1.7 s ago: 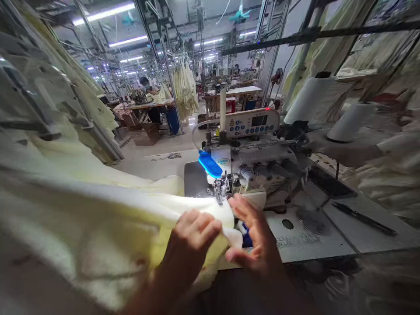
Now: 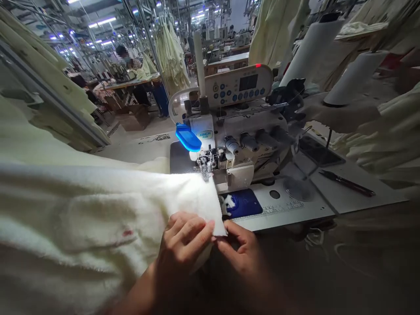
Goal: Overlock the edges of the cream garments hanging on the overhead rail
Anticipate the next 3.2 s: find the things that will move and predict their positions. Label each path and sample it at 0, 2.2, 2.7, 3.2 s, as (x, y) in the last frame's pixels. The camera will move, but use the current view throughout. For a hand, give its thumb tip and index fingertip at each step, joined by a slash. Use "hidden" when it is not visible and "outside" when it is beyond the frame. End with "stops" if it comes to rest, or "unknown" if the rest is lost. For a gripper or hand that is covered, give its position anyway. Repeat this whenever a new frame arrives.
cream fleece garment with pink print: (98, 227) (92, 216) (43, 181) (43, 181)
left hand: (206, 231)/(215, 225) (188, 158)/(190, 149) unknown

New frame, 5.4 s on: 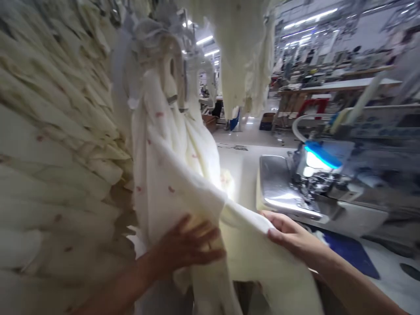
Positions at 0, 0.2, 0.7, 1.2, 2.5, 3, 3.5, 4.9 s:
cream fleece garment with pink print: (187, 201) (176, 185) (186, 191) (187, 185) hidden (192, 206) (184, 180) (189, 184)
right hand: (266, 232)/(259, 234) (277, 237)/(287, 248) (325, 200)/(327, 203) (334, 217)/(327, 215) unknown

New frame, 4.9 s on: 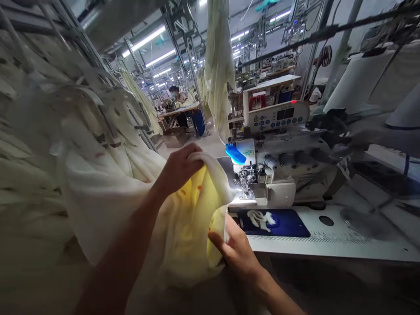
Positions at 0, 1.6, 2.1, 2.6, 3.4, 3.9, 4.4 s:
cream fleece garment with pink print: (138, 214) (168, 169) stops
cream fleece garment with pink print: hidden outside (28, 289) (115, 233) (52, 297) (130, 241) (165, 215)

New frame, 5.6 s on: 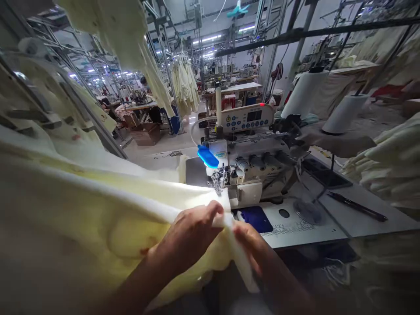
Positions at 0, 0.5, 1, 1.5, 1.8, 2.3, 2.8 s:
cream fleece garment with pink print: (105, 223) (114, 216) (122, 224) (130, 225) (124, 226) (120, 233) (125, 236)
left hand: (217, 227)/(220, 218) (210, 190)/(203, 198) (211, 196)/(206, 201) (223, 227)/(229, 211) (216, 228)/(226, 223) (221, 247)/(230, 244) (226, 245)/(230, 247)
right hand: (237, 220)/(223, 238) (224, 209)/(224, 220) (224, 213)/(217, 206) (227, 229)/(229, 210) (224, 227)/(227, 217) (230, 253)/(238, 270) (242, 245)/(234, 239)

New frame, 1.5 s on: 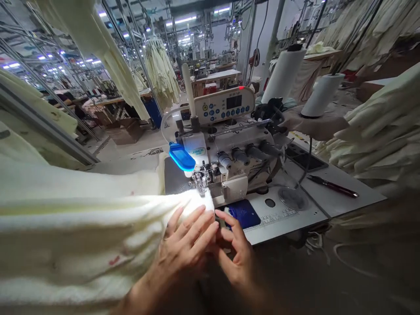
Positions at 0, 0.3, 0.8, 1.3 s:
cream fleece garment with pink print: (98, 245) (88, 257) (84, 265) (86, 265)
left hand: (207, 233)/(213, 214) (199, 237)/(210, 228) (205, 259)/(215, 256) (210, 257)/(214, 259)
right hand: (212, 234)/(213, 210) (209, 232)/(212, 218) (216, 263)/(225, 280) (228, 251)/(219, 247)

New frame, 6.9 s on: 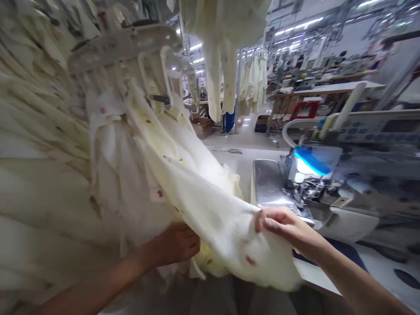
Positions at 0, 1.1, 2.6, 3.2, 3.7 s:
cream fleece garment with pink print: (177, 197) (216, 187) (222, 204) (225, 203) (229, 200)
left hand: (200, 245)/(202, 249) (302, 223)/(299, 231) (308, 252)/(325, 255) (311, 261)/(321, 259) (306, 244)/(320, 238)

